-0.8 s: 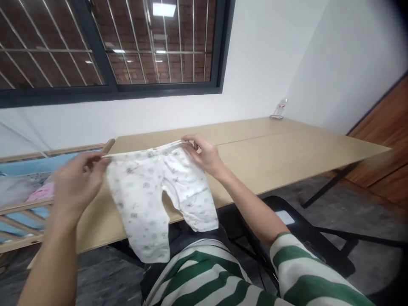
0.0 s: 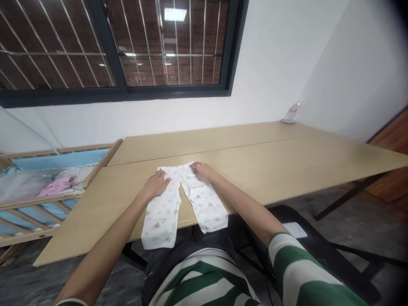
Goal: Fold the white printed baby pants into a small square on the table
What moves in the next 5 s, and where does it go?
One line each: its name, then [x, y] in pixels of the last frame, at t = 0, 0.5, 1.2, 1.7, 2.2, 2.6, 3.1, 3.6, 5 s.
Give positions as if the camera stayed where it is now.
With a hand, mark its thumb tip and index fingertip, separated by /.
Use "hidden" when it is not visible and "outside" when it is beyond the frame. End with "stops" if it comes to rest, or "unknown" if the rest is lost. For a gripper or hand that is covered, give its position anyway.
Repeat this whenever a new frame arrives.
white printed baby pants: [180, 196] [179, 186] [179, 185] [177, 185] [163, 189] [162, 197] [161, 195] [162, 191] [174, 192]
left hand: [169, 177]/[165, 172] [169, 168]/[164, 162] [221, 206]/[217, 202] [211, 200]/[213, 207] [160, 212]/[164, 222] [143, 224]/[144, 234] [162, 236]/[160, 220] [172, 240]/[168, 225] [172, 225]/[172, 216]
right hand: [195, 170]/[191, 169] [191, 162]/[187, 156] [192, 159]/[192, 159] [188, 156]/[194, 157] [161, 156]/[164, 157] [158, 165]/[158, 164] [149, 172]/[147, 166] [149, 223]/[137, 215] [173, 167]/[170, 164]

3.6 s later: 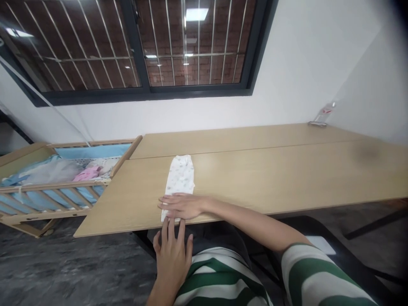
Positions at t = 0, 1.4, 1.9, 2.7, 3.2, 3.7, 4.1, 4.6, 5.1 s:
white printed baby pants: [180, 187] [191, 190] [191, 189] [193, 179] [192, 180] [194, 177] [190, 177] [191, 183] [191, 182]
left hand: [188, 235]/[184, 220] [189, 221]/[189, 212] [180, 225]/[189, 220] [183, 162]/[183, 158] [184, 166]/[182, 161] [206, 208]/[200, 196] [205, 209]/[197, 197] [204, 210]/[196, 195] [181, 197]/[183, 193]
right hand: [168, 216]/[157, 207] [190, 165]/[187, 162] [207, 225]/[198, 215] [200, 163]/[199, 157] [198, 165]/[199, 161] [179, 204]/[165, 195] [180, 191]/[172, 185] [185, 171]/[181, 164] [201, 190]/[197, 184]

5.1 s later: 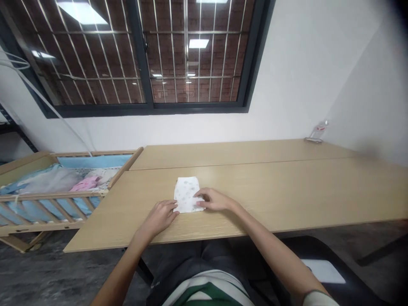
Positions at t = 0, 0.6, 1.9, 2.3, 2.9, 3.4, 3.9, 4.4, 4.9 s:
white printed baby pants: [187, 195] [189, 191] [188, 181] [187, 184] [189, 184] [190, 183] [191, 190] [192, 190] [190, 187]
left hand: [177, 210]/[178, 206] [177, 194]/[178, 198] [192, 191]/[187, 179] [186, 190]/[178, 180] [188, 192]/[188, 188] [180, 182]/[181, 179] [186, 195]/[187, 186] [194, 196]/[193, 192] [207, 213]/[194, 203]
right hand: [197, 204]/[193, 197] [199, 196]/[195, 196] [185, 193]/[180, 182] [191, 191]/[191, 179] [195, 194]/[191, 182] [196, 182]/[198, 175] [195, 183]/[200, 180] [198, 179]/[197, 170] [184, 202]/[177, 195]

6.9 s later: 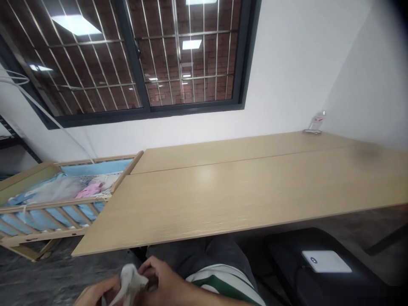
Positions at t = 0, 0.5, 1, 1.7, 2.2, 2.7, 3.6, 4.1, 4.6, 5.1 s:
white printed baby pants: [129, 285] [151, 281] [159, 273] [130, 284] [109, 284] [137, 235] [197, 207] [198, 206] [196, 199] [195, 198]
right hand: [134, 302]/[141, 274] [155, 278]/[157, 267] [162, 259]/[163, 255] [157, 283]/[158, 269] [153, 276]/[143, 280] [187, 205]/[180, 198] [211, 172]/[208, 169] [209, 180]/[203, 179] unknown

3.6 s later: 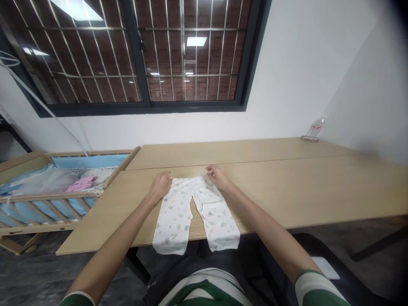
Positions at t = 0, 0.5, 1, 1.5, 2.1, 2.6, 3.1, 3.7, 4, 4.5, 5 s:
white printed baby pants: [193, 208] [194, 207] [193, 199] [191, 198] [191, 197] [177, 200] [172, 209] [171, 210] [170, 201] [171, 204] [176, 203]
left hand: [172, 178]/[172, 174] [180, 183]/[178, 178] [187, 177]/[185, 173] [237, 231]/[229, 225] [231, 225]/[230, 224] [191, 217]/[192, 226] [160, 231]/[160, 242] [154, 247]/[156, 259] [173, 255]/[171, 236] [181, 253]/[174, 233] [186, 249]/[179, 229]
right hand: [210, 173]/[206, 170] [207, 181]/[201, 179] unknown

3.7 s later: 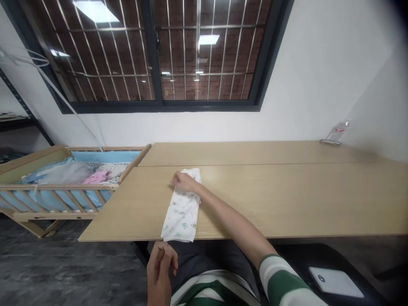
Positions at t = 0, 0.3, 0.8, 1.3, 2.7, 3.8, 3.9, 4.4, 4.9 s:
white printed baby pants: [182, 209] [184, 200] [184, 203] [188, 202] [204, 209] [203, 196] [203, 197] [204, 193] [202, 198]
left hand: [170, 245]/[171, 257] [187, 254]/[185, 235] [194, 253]/[187, 232] [199, 249]/[192, 228] [192, 247]/[203, 246] [195, 177]/[195, 175] [197, 182]/[195, 177] [216, 226]/[210, 213] [216, 226]/[207, 208]
right hand: [172, 182]/[173, 180] [165, 226]/[155, 210] [172, 217]/[165, 204] [188, 178]/[185, 173] [220, 245]/[213, 245] [208, 178]/[207, 177] [207, 176]/[206, 173] [184, 218]/[175, 208] [194, 188]/[191, 179]

